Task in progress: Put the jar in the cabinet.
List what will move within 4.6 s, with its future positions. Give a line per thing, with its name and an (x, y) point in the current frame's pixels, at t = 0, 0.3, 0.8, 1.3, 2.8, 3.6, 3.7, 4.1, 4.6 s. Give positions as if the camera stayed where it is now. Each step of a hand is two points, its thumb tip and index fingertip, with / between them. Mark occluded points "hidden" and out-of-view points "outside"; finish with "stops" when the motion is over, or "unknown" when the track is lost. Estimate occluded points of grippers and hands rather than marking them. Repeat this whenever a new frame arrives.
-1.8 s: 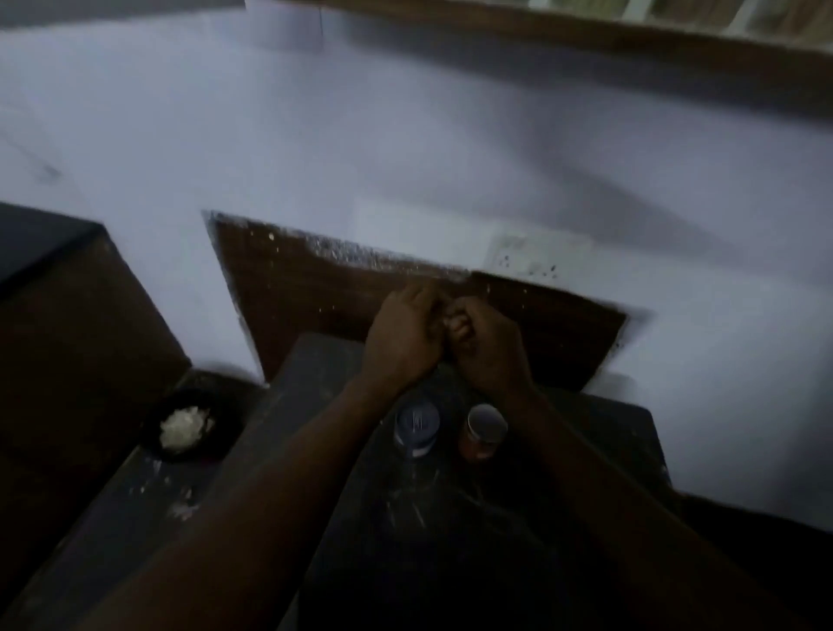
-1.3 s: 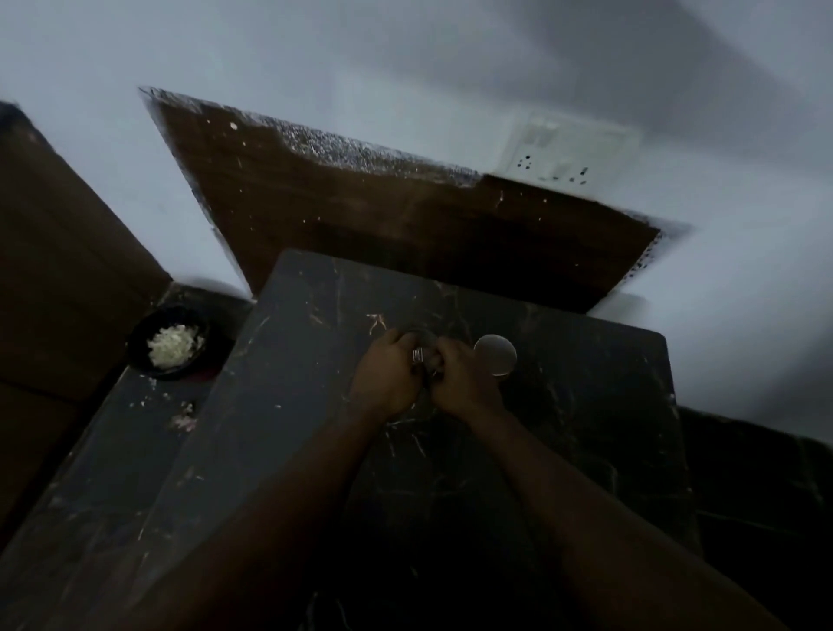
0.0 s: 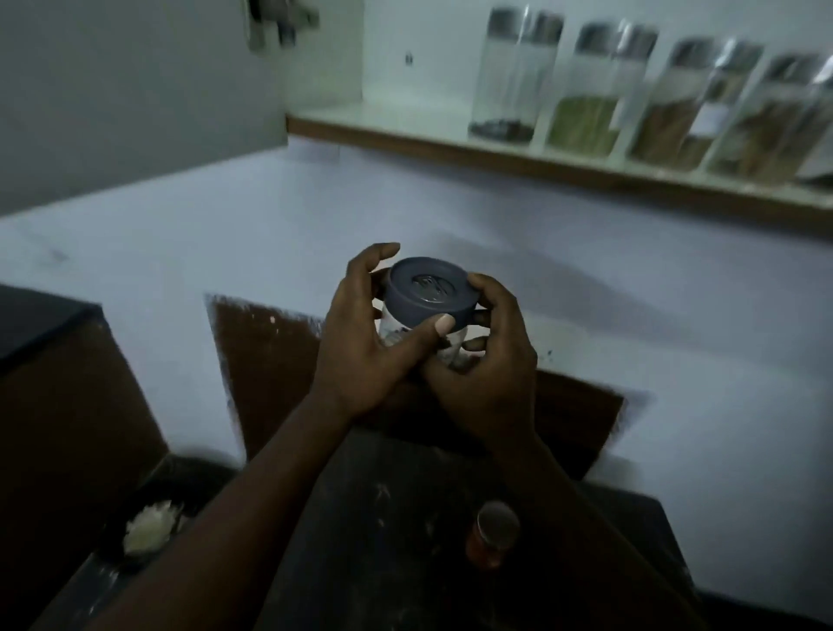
steel-lidded jar of red chilli powder: (492, 536) hidden hidden hidden (505, 514) (485, 400) (472, 339) (404, 13) outside
blue-lidded jar of black pepper: (426, 310) (433, 55) (435, 38) (435, 55) hidden (430, 84) stops
left hand: (442, 316)/(393, 252) (461, 7)/outside outside (455, 42)/outside (501, 539)/(475, 484) (483, 426)/(438, 377) (468, 372)/(420, 323) (407, 60)/(357, 17) outside
right hand: (424, 338)/(473, 280) (429, 91)/outside (416, 77)/outside (429, 97)/outside (496, 552)/(513, 501) (474, 422)/(495, 376) (455, 375)/(486, 318) (391, 126)/outside (368, 37)/outside

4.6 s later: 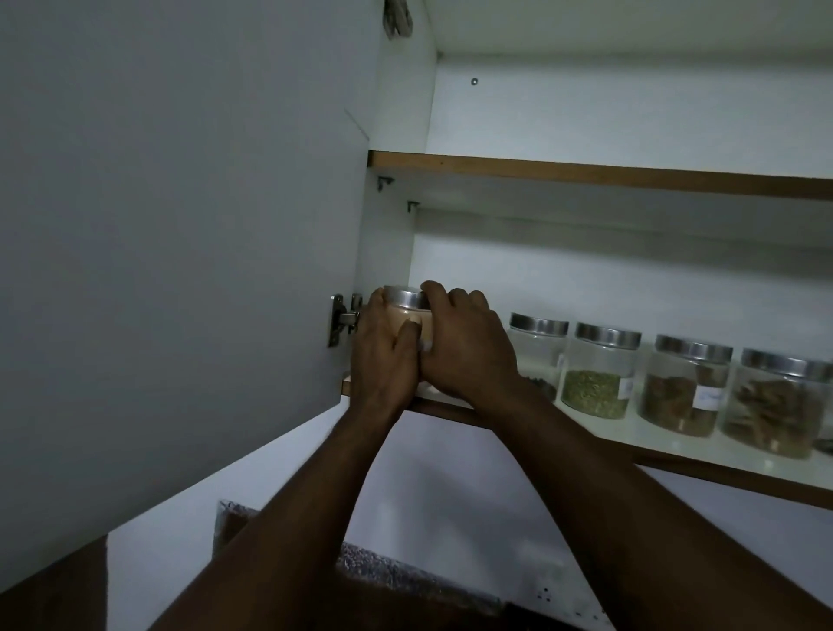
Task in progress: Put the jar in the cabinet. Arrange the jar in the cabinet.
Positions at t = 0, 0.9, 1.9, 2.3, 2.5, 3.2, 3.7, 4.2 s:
left hand: (405, 319)/(385, 287) (419, 344)/(394, 303) outside outside outside outside outside outside
right hand: (413, 340)/(426, 290) (412, 350)/(424, 284) outside outside outside outside outside outside

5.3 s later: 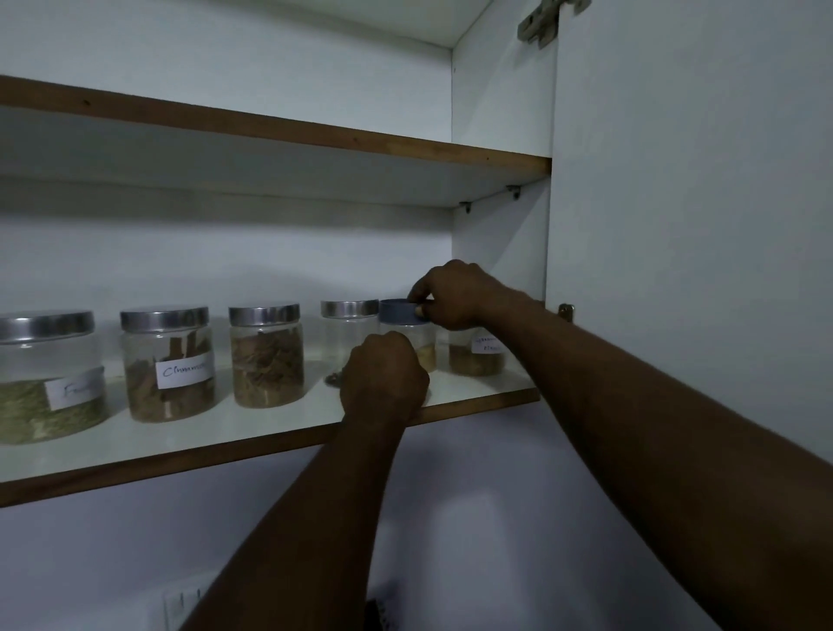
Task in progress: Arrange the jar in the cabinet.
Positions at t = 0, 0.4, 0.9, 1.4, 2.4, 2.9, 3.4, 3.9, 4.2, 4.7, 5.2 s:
steel-lidded jar of cinnamon bark pieces: (267, 356) (267, 356) (267, 356) (267, 356) (267, 356) (267, 356) (267, 356) (262, 345) (276, 348) (301, 349) (299, 350)
steel-lidded jar of cloves: (349, 338) (349, 338) (349, 338) (349, 338) (340, 341) (349, 345) (348, 346) (299, 349) stops
blue-lidded jar of coriander powder: (407, 334) (417, 343) (418, 341) (417, 342) (384, 346) stops
left hand: (407, 369)/(399, 363) (424, 365)/(392, 352) (411, 365)/(393, 354) (415, 371)/(400, 361) (368, 367)/(317, 347) (379, 374)/(337, 360) (368, 374)/(339, 367) (292, 385)/(275, 376) (299, 378)/(239, 347) (309, 376)/(289, 370) (304, 376)/(291, 365)
right hand: (418, 311)/(409, 295) (394, 311)/(393, 305) (413, 310)/(406, 303) (408, 310)/(404, 303) (339, 304)/(338, 300) (344, 308)/(343, 299) (339, 309)/(343, 288) (257, 320)/(240, 295) (258, 318)/(263, 301) (277, 315)/(299, 307) (270, 317)/(308, 305)

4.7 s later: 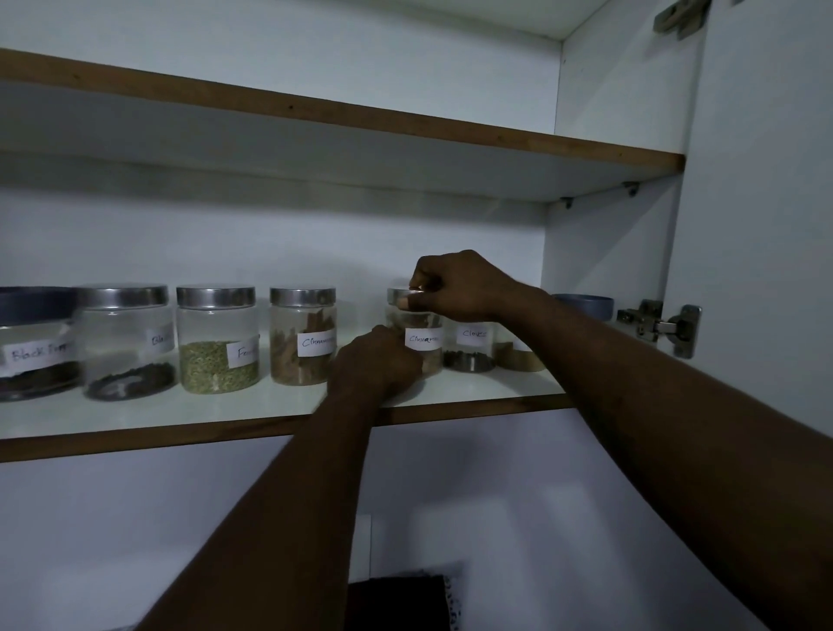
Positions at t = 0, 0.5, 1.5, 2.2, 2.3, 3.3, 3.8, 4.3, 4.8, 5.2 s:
steel-lidded jar of black pepper: (126, 342) (126, 342) (126, 342) (126, 342) (126, 342) (126, 342) (126, 342) (126, 342) (128, 335) (200, 335)
steel-lidded jar of green fennel: (219, 340) (219, 340) (219, 340) (219, 340) (219, 340) (256, 332) (297, 333) (298, 352) stops
steel-lidded jar of cinnamon sticks: (303, 337) (303, 337) (314, 337) (350, 335) (348, 335) (264, 341) stops
steel-lidded jar of cinnamon bark pieces: (415, 332) (417, 332) (380, 330) stops
left hand: (424, 357)/(400, 350) (419, 356)/(402, 346) (320, 363)/(287, 355) (351, 355)/(326, 352) (350, 354)/(323, 354) (287, 362)/(215, 342) (319, 374)/(262, 352) (311, 364)/(256, 357) (149, 376)/(47, 331) (215, 371)/(165, 362)
right hand: (403, 299)/(418, 293) (396, 300)/(424, 291) (306, 307)/(300, 279) (333, 306)/(345, 280) (332, 304)/(343, 280) (236, 306)/(252, 288) (277, 305)/(294, 289) (261, 301)/(282, 256) (132, 316)/(124, 274) (186, 308)/(185, 281)

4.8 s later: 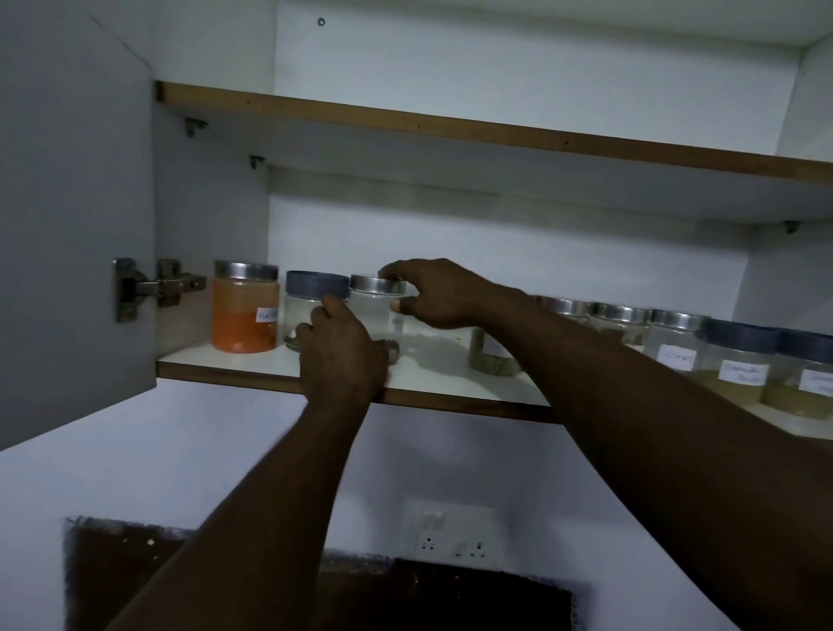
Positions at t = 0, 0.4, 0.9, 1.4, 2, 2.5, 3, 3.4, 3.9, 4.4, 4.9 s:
steel-lidded jar of red chilli powder: (245, 307) (245, 307) (245, 307) (245, 307) (245, 307) (245, 307) (245, 307) (246, 301) (311, 311) (327, 312) (325, 313)
blue-lidded jar of black pepper: (312, 302) (312, 302) (312, 302) (314, 297) (345, 313) (378, 318) (376, 326) stops
steel-lidded jar of black pepper: (376, 316) (424, 323) (440, 324) (432, 339) stops
left hand: (396, 351)/(336, 307) (445, 354)/(391, 341) (460, 357)/(406, 340) (341, 334)/(291, 309) (343, 343)/(311, 318) (377, 350)/(349, 316) (328, 336)/(292, 304) (281, 337)/(202, 294) (320, 349)/(282, 318) (335, 343)/(302, 322) (326, 347)/(299, 320)
right hand: (394, 303)/(384, 269) (430, 301)/(426, 279) (446, 304)/(442, 281) (384, 283)/(387, 248) (352, 295)/(347, 282) (389, 299)/(380, 284) (363, 297)/(367, 260) (273, 271)/(252, 227) (290, 281)/(299, 259) (304, 281)/(316, 260) (295, 282)/(314, 263)

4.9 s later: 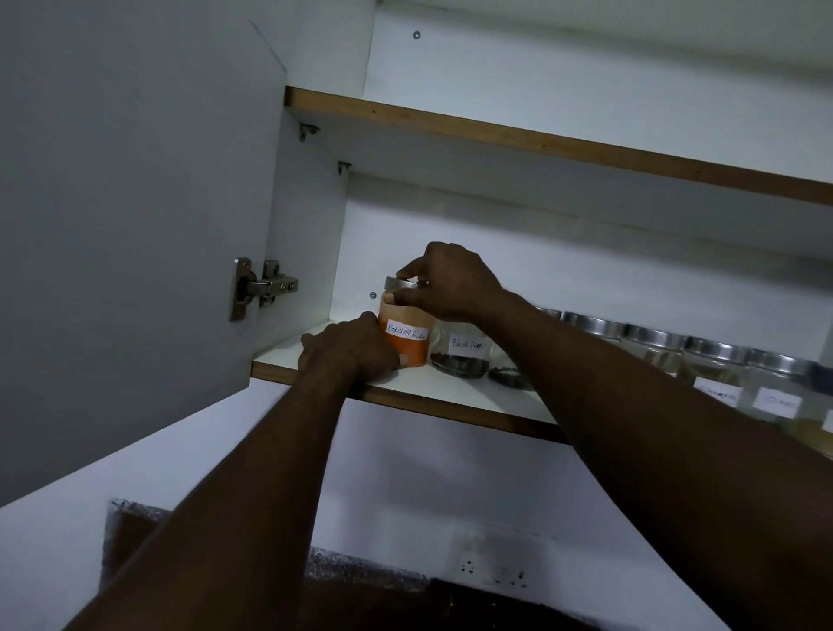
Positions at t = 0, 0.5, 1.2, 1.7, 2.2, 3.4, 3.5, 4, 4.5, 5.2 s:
blue-lidded jar of coriander powder: (820, 411) (820, 411) (820, 411) (820, 411) (820, 411) (820, 411) (820, 411) (820, 411) (830, 413) (775, 391)
left hand: (404, 359)/(375, 328) (407, 358)/(379, 329) (408, 357)/(377, 330) (422, 359)/(358, 286) (603, 423)/(630, 341) outside outside outside outside outside/(806, 446)
right hand: (387, 292)/(401, 273) (387, 293)/(403, 274) (385, 293)/(403, 271) (476, 294)/(482, 268) (760, 417)/(757, 379) outside outside outside outside/(827, 366) (788, 374)/(775, 358)

